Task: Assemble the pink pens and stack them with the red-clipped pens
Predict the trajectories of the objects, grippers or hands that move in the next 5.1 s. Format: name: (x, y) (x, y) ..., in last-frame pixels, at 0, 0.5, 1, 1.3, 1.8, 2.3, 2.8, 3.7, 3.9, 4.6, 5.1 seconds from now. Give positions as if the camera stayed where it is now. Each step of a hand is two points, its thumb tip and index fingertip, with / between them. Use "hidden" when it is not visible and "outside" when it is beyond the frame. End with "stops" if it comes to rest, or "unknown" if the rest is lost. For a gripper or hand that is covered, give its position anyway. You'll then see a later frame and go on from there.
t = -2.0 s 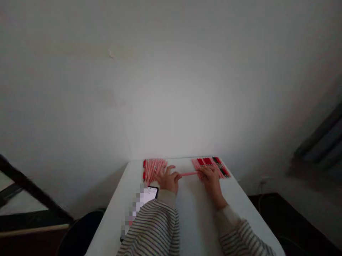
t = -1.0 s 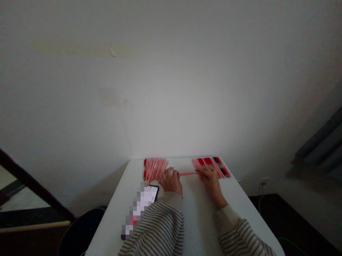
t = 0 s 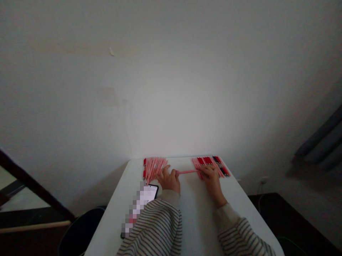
pink pen barrel with red clip: (192, 171) (192, 172) (193, 172) (193, 172) (193, 172) (193, 171) (197, 169) (200, 166) (199, 166) (198, 168) (195, 170)
thin white pen refill: hidden hidden hidden hidden hidden hidden (186, 171) (182, 167) (177, 166) (174, 167) (174, 165)
left hand: (176, 172)/(177, 174) (181, 177)/(181, 174) (182, 174)/(180, 173) (180, 177)/(181, 175) (180, 175)/(180, 176) (181, 175)/(181, 174) (179, 173)/(179, 173) (176, 171)/(175, 173) (175, 170)/(173, 173) (174, 175)/(170, 173) (183, 177)/(181, 172)
right hand: (200, 170)/(196, 169) (201, 170)/(197, 169) (201, 172)/(197, 168) (200, 172)/(195, 168) (202, 171)/(196, 169) (201, 171)/(197, 168) (203, 170)/(199, 166) (208, 169)/(202, 165) (207, 169)/(202, 165) (206, 171)/(201, 166) (202, 170)/(196, 168)

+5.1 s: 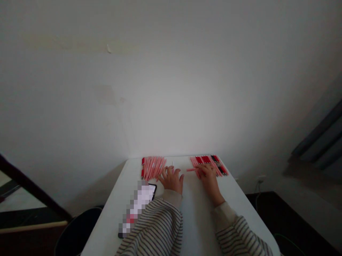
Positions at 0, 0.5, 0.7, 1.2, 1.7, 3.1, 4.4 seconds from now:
left hand: (182, 176)/(180, 171) (184, 179)/(184, 176) (184, 179)/(183, 176) (184, 178)/(183, 176) (181, 177)/(181, 176) (185, 178)/(184, 176) (185, 178)/(185, 177)

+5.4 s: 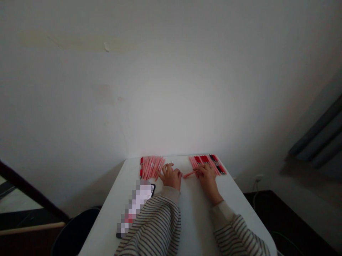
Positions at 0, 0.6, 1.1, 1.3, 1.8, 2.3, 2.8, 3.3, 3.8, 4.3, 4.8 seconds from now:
pink pen barrel with red clip: (190, 174) (188, 178) (185, 176) (182, 172) (182, 172) (183, 172) (189, 173) stops
thin white pen refill: (171, 164) (171, 164) (171, 164) (171, 164) (172, 165) (174, 165) (179, 166) (180, 167) (182, 167) (185, 170) (189, 167)
left hand: (181, 175)/(180, 174) (180, 174)/(180, 173) (173, 176)/(172, 171) (172, 174)/(170, 172) (171, 174)/(169, 174) (171, 173)/(169, 174) (175, 174)/(174, 176) (179, 173)/(177, 177) (175, 172)/(174, 172) (174, 172)/(175, 171) (170, 171)/(170, 169)
right hand: (198, 171)/(195, 169) (194, 172)/(190, 171) (189, 170)/(185, 169) (187, 168)/(183, 168) (186, 169)/(185, 169) (184, 170)/(185, 167) (188, 170)/(186, 168) (190, 170)/(187, 168) (192, 169)/(189, 163) (191, 169)/(190, 169) (195, 168)/(193, 168)

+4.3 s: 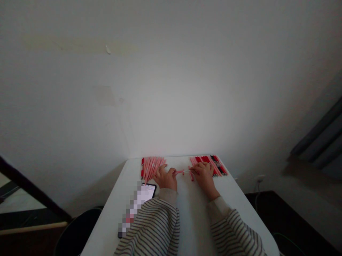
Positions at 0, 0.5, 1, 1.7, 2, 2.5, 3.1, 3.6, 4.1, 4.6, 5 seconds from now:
pink pen tip section: (178, 172) (175, 169) (173, 169) (171, 170) (171, 170) (172, 170) hidden hidden hidden hidden hidden
small metal pen spring: hidden hidden (182, 165) (181, 165) (181, 165) (181, 165) (178, 167) (178, 171) hidden hidden hidden
left hand: (175, 172)/(175, 172) (170, 171)/(170, 170) (170, 170)/(169, 171) (170, 171)/(166, 172) (170, 171)/(166, 171) (171, 170)/(167, 172) (175, 174)/(173, 170) (176, 174)/(178, 172) (175, 173)/(175, 173) stops
right hand: (192, 170)/(190, 169) (196, 169)/(194, 169) (197, 169)/(195, 168) (197, 169)/(195, 168) (196, 169)/(195, 168) (196, 169)/(195, 168) (196, 169)/(194, 168) (195, 170)/(194, 169) (198, 169)/(197, 167) stops

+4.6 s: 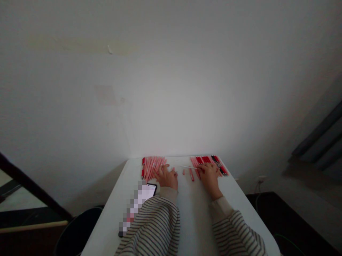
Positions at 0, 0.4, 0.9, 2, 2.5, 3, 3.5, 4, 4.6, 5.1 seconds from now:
thin white pen refill: (191, 167) (191, 167) (186, 171) (179, 168) stops
left hand: (176, 173)/(176, 174) (175, 172)/(176, 174) (179, 175)/(179, 171) (179, 177)/(178, 176) (180, 178)/(177, 176) (176, 184)/(168, 175) (176, 186)/(169, 177) (176, 186)/(170, 178) (175, 186)/(169, 177) (179, 184)/(175, 177)
right hand: (199, 168)/(197, 167) (199, 168)/(197, 167) (197, 169)/(195, 168) (198, 168)/(197, 165) (198, 168)/(196, 165) (201, 175)/(201, 166) (201, 180)/(201, 171) (197, 175)/(195, 169) (187, 172)/(186, 173) (199, 168)/(196, 164)

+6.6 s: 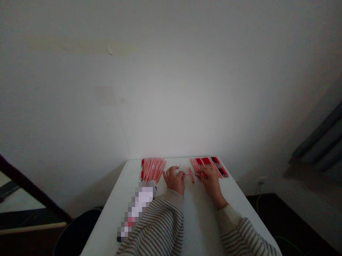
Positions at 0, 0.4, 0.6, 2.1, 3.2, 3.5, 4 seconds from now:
right hand: (197, 173)/(197, 172) (197, 173)/(199, 174) (196, 172)/(198, 174) (193, 175)/(192, 176) (195, 176)/(190, 174) (192, 177)/(188, 177) (196, 172)/(194, 170)

